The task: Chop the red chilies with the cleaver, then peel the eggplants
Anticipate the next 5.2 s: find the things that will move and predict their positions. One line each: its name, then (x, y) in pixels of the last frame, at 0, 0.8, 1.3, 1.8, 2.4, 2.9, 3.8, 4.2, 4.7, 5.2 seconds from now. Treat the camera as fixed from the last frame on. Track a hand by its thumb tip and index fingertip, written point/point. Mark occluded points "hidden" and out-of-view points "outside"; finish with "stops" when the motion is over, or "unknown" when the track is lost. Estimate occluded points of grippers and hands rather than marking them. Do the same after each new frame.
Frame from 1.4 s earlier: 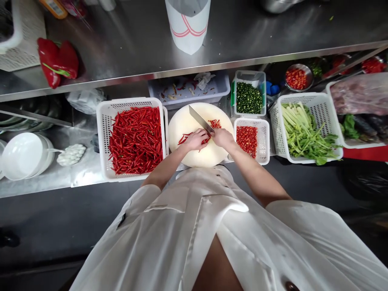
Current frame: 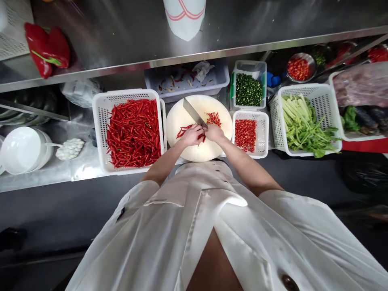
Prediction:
steel cleaver: (196, 116) (209, 115) (211, 114) (203, 114) (199, 116) (195, 114) (194, 117) (194, 116) (205, 120) (207, 118)
bunch of whole red chilies: (193, 133) (201, 130) (201, 129) (200, 132) (197, 133) (195, 133) (192, 135) (192, 137) (193, 135) (196, 133)
left hand: (203, 138)/(204, 137) (207, 133)/(204, 119) (208, 133)/(207, 123) (207, 133)/(208, 130) (204, 135)/(205, 132) (203, 136)/(204, 134) (199, 138)/(201, 136) (198, 138)/(199, 137) (201, 138)/(194, 124) (203, 131)/(197, 125)
right hand: (205, 129)/(207, 130) (217, 128)/(215, 126) (218, 125)/(217, 125) (211, 124)/(212, 125) (207, 126)/(209, 127) (206, 128)/(207, 129) (202, 130)/(205, 131) (201, 130)/(203, 133) (214, 131)/(213, 133) (216, 128)/(215, 129)

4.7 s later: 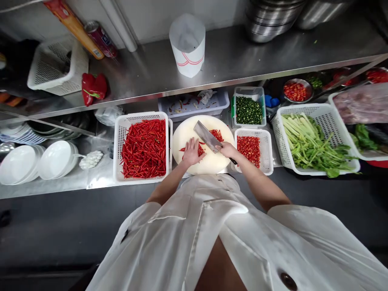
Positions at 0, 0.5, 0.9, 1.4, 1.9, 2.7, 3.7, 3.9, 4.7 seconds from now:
steel cleaver: (208, 137) (210, 134) (209, 134) (206, 134) (201, 131) (202, 135) (197, 135) (198, 139) (194, 131)
left hand: (204, 153)/(198, 140) (206, 146)/(201, 140) (211, 150)/(206, 140) (210, 150)/(208, 143) (209, 152)/(208, 147) (208, 152)/(209, 150) (205, 157)/(207, 155) (204, 157)/(206, 155) (201, 152)/(203, 150)
right hand: (216, 146)/(215, 148) (218, 144)/(218, 144) (218, 144)/(218, 144) (216, 143)/(216, 144) (211, 141)/(212, 142) (211, 145)/(212, 146) (207, 148)/(209, 148) (206, 149)/(208, 149) (202, 143)/(202, 144)

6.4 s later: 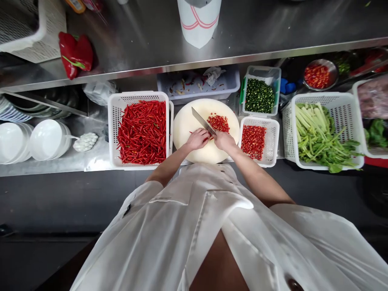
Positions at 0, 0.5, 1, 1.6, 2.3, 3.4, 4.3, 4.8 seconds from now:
steel cleaver: (204, 122) (203, 121) (199, 116) (196, 119) (196, 124) (193, 119) (211, 122) (202, 117)
left hand: (209, 139)/(209, 139) (206, 140)/(208, 138) (205, 141)/(207, 139) (204, 142)/(206, 141) (201, 141)/(203, 141) (199, 143)/(201, 142) (211, 138)/(207, 129) (209, 136)/(210, 136)
right hand: (213, 134)/(214, 135) (212, 136)/(214, 136) (208, 132)/(211, 133) (206, 135)/(209, 135) (205, 137)/(207, 137) (201, 133)/(202, 135) (219, 133)/(219, 133) (212, 128)/(213, 128)

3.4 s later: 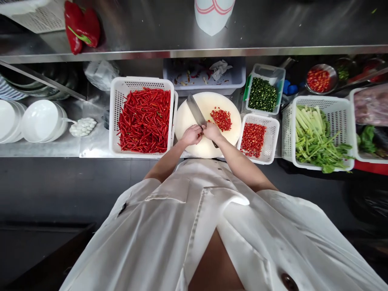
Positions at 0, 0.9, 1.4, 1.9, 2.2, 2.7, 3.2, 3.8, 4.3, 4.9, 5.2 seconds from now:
steel cleaver: (197, 112) (214, 117) (206, 111) (204, 113) (202, 114) (200, 114) (198, 117) stops
bunch of whole red chilies: (198, 133) (206, 130) (207, 129) (205, 132) (204, 134) (203, 133) stops
left hand: (201, 137)/(203, 136) (212, 133)/(210, 124) (212, 131)/(212, 130) (210, 134)/(210, 134) (208, 136)/(209, 135) (207, 136)/(208, 135) (205, 137)/(207, 136) (203, 136)/(205, 135) (203, 137)/(205, 136) (201, 139)/(203, 138) (201, 138)/(202, 138)
right hand: (204, 127)/(204, 130) (222, 129)/(221, 129) (215, 123)/(216, 123) (214, 127)/(215, 128) (212, 128)/(213, 129) (210, 127)/(212, 128) (209, 130)/(210, 131) (207, 129)/(208, 130) (206, 130)/(207, 130) (204, 134)/(206, 134) (205, 133)/(205, 136)

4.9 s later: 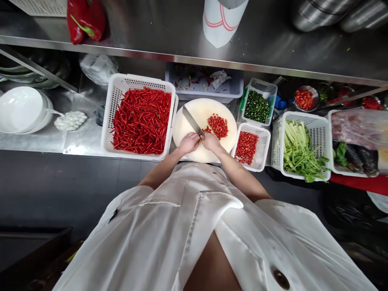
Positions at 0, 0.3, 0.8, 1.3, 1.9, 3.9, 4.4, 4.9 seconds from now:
steel cleaver: (193, 122) (195, 121) (210, 148) (211, 128) (199, 121) (224, 134) (255, 130) (278, 144)
bunch of whole red chilies: (198, 139) (198, 138) (205, 131) (201, 125) (199, 137) hidden hidden hidden
pile of chopped red chilies: (218, 125) (218, 125) (218, 125) (218, 125) (218, 125) (219, 132) (246, 127) (257, 137)
left hand: (199, 142)/(200, 141) (198, 140)/(200, 141) (212, 120)/(215, 120) (207, 124)/(207, 124) (202, 139)/(203, 139) (227, 134)/(224, 127) (259, 132)/(259, 121) (269, 135)/(267, 134)
right hand: (202, 137)/(203, 138) (203, 136)/(202, 139) (221, 159)/(220, 163) (216, 140)/(216, 143) (207, 134)/(208, 136) (220, 147)/(221, 152) (251, 150)/(245, 149) (271, 160)/(268, 164)

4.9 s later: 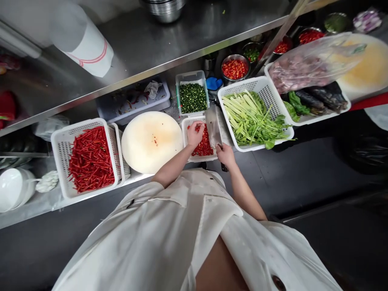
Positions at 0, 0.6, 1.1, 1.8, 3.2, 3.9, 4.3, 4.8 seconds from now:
steel cleaver: (213, 129) (182, 143) (174, 131) (182, 138) (163, 136) (159, 138) (158, 138) (163, 139)
handful of whole red chilies: hidden hidden hidden hidden hidden (97, 166) (76, 168) (135, 142)
left hand: (200, 125)/(202, 124) (168, 146)/(160, 137) (171, 128)/(171, 123) (125, 133)/(127, 132) (110, 167)/(102, 158) (106, 164)/(94, 155) (82, 164)/(75, 161) (131, 145)/(130, 137)
right hand: (214, 146)/(214, 150) (184, 156)/(190, 157) (177, 152)/(177, 154) (187, 150)/(187, 155) (169, 146)/(173, 147) (168, 148)/(171, 148) (167, 149)/(171, 149) (169, 151)/(172, 154)

